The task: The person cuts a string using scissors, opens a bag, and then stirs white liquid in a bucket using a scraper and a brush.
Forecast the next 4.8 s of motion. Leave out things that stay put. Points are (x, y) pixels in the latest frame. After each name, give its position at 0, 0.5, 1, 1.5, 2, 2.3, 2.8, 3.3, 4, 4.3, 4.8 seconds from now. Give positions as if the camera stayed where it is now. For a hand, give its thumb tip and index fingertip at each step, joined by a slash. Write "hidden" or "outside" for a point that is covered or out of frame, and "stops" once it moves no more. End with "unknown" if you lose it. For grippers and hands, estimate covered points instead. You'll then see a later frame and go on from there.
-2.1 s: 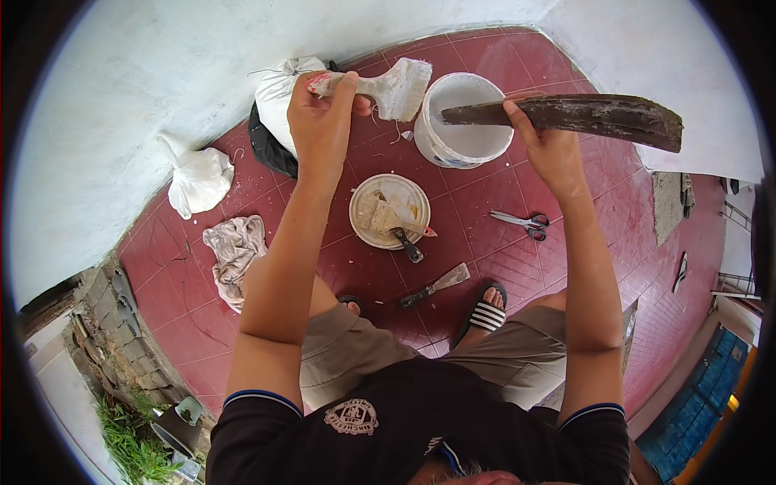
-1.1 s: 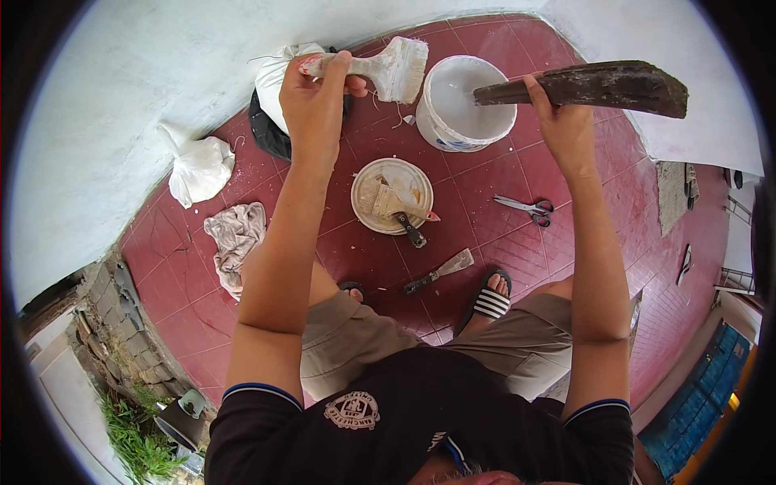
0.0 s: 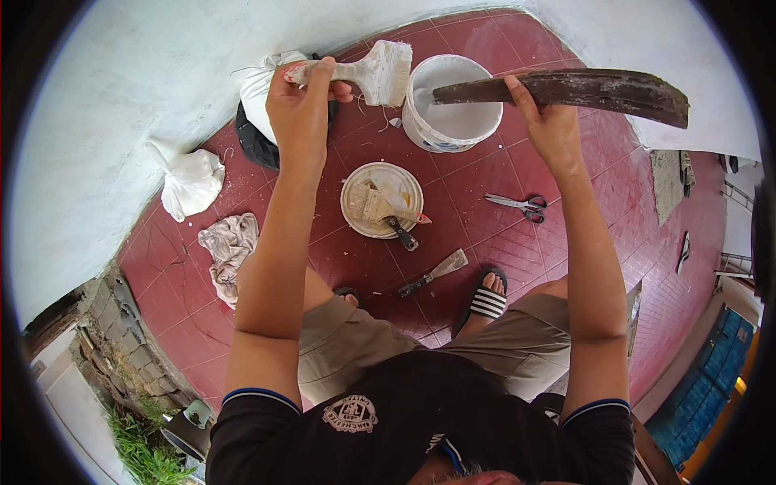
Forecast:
long dark wooden stirring stick: (548, 87) (546, 77) (556, 76) (563, 75) (557, 79) (544, 75) (542, 81) (562, 73) (558, 76) (527, 74) (511, 67)
left hand: (329, 60)/(322, 66) (330, 60)/(324, 65) (330, 62)/(324, 67) (327, 62)/(320, 67) (326, 62)/(320, 67) (328, 61)/(321, 67) (325, 62)/(321, 67) (329, 62)/(323, 67) (330, 64)/(322, 66) (322, 66)/(317, 66) (315, 67)/(313, 70)
right hand: (510, 81)/(510, 79) (506, 88)/(510, 89) (516, 84)/(520, 87) (519, 77)/(525, 78) (513, 77)/(519, 79) (503, 77)/(508, 82) (502, 75)/(505, 76) (522, 82)/(528, 84) (514, 78)/(520, 83) (490, 89)/(496, 93) (480, 91)/(493, 85)

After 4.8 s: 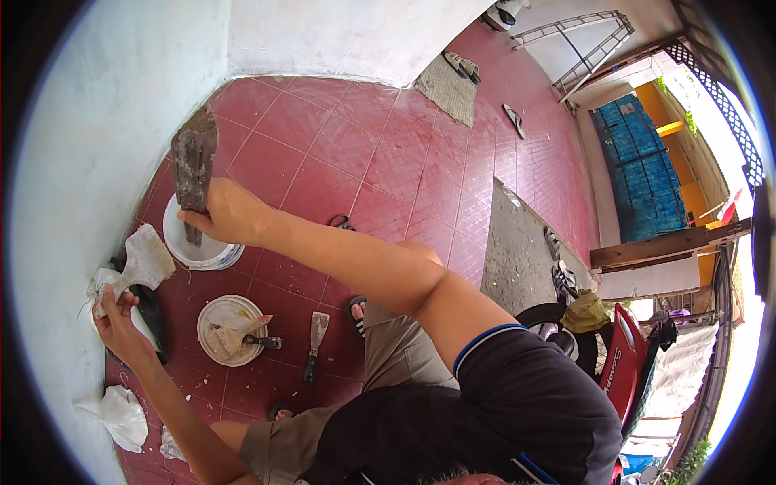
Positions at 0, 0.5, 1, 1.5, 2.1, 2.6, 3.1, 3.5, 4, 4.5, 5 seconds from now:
long dark wooden stirring stick: (194, 179) (201, 186) (205, 154) (193, 159) (202, 156) (201, 155) (201, 162) (207, 181) (231, 155) (229, 147) (241, 128)
right hand: (187, 222)/(195, 205) (190, 213)/(201, 201) (203, 184)/(213, 170) (202, 195)/(212, 179) (201, 190)/(212, 174) (203, 193)/(213, 180) (198, 202)/(209, 193) (190, 207)/(201, 195) (206, 182)/(213, 176) (207, 178)/(216, 174) (214, 150)/(227, 149)

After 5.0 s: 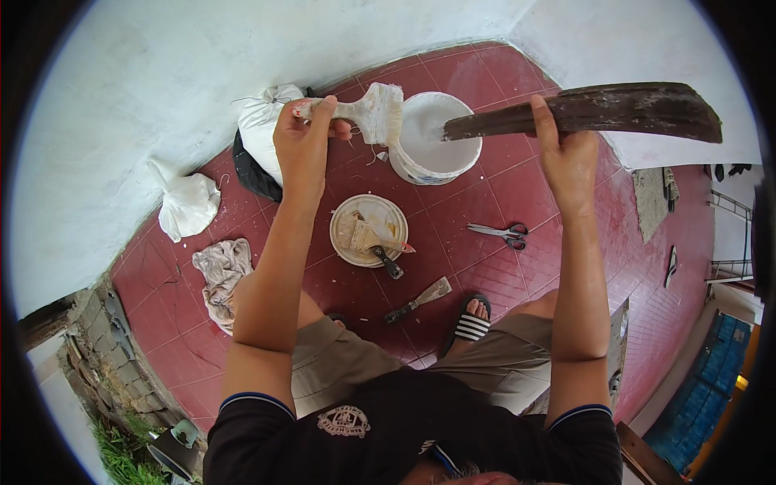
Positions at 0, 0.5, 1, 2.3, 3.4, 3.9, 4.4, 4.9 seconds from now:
long dark wooden stirring stick: (565, 112) (593, 120) (571, 130) (577, 124) (582, 127) (567, 124) (509, 133) (514, 123)
left hand: (330, 99)/(326, 104) (331, 98)/(325, 103) (329, 98)/(324, 104) (337, 99)/(331, 104) (342, 99)/(344, 101) (335, 99)/(337, 99) (333, 98)/(335, 99) (325, 102)/(325, 101)
right hand: (536, 104)/(537, 111) (590, 105)/(583, 111) (534, 121)/(536, 115) (544, 116)/(546, 113) (553, 117)/(554, 121) (532, 117)/(536, 120) (471, 134)/(471, 131) (479, 122)/(485, 119)

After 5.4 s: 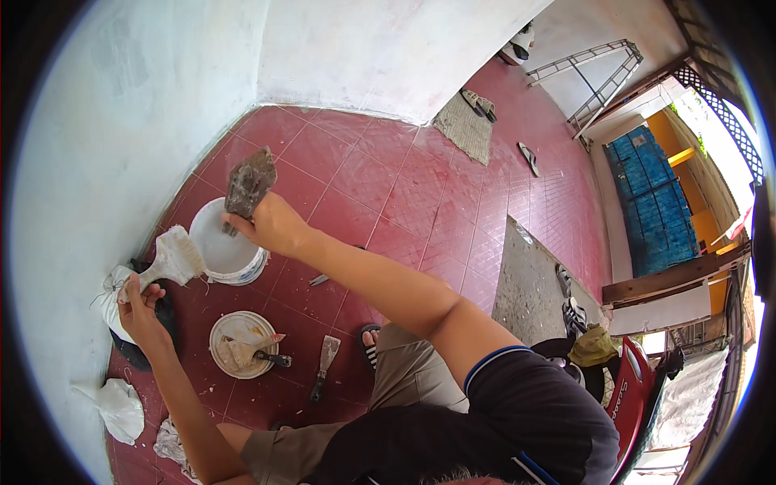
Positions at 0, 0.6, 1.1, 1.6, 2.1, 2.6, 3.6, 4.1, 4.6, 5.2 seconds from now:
long dark wooden stirring stick: (244, 194) (245, 196) (249, 186) (259, 181) (241, 178) (238, 179) (230, 207) (279, 150) (287, 165) (285, 167)
right hand: (228, 221)/(236, 206) (226, 222)/(234, 208) (231, 213)/(239, 206) (234, 208)/(239, 204) (235, 206)/(248, 199) (236, 214)/(245, 202) (222, 239)/(228, 222) (249, 185)/(261, 188) (249, 190)/(254, 184) (250, 188)/(254, 182)

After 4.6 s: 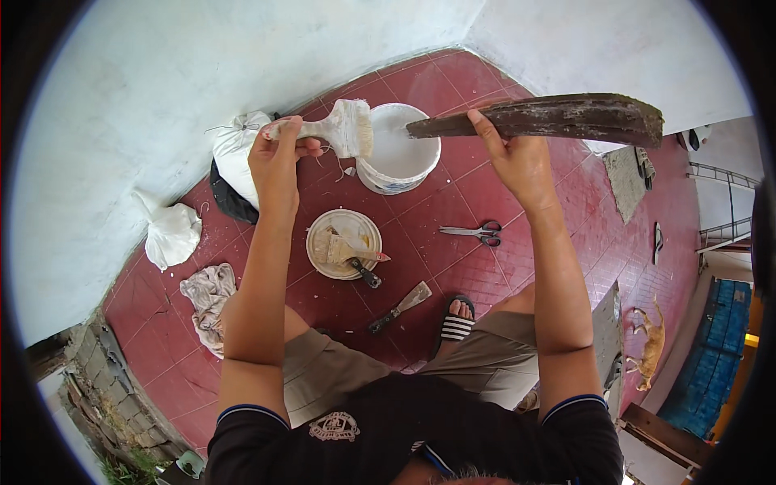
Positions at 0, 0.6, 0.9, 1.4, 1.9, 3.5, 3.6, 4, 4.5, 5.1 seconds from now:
wide white paint-caked brush: (327, 129) (325, 129) (325, 130) (324, 129) (319, 127) (300, 117) (304, 119) (323, 125) (367, 142) (371, 137)
long dark wooden stirring stick: (521, 118) (519, 118) (521, 121) (507, 119) (530, 122) (408, 243) (404, 246) (399, 252) (403, 256) (411, 255)
left hand: (295, 120)/(297, 120) (294, 119)/(297, 121) (294, 120)/(295, 122) (294, 119)/(296, 119) (288, 119)/(289, 119) (263, 114)/(267, 116) (268, 116)/(272, 118) (287, 118)/(290, 121) (346, 132)/(346, 135) (342, 127)/(342, 130)
right hand: (475, 114)/(479, 113) (478, 114)/(481, 111) (483, 116)/(487, 115) (480, 108)/(481, 119) (548, 106)/(538, 112) (452, 253)/(444, 255) (445, 260)/(436, 265) (440, 261)/(430, 270) (426, 254)/(414, 277) (474, 194)/(475, 208)

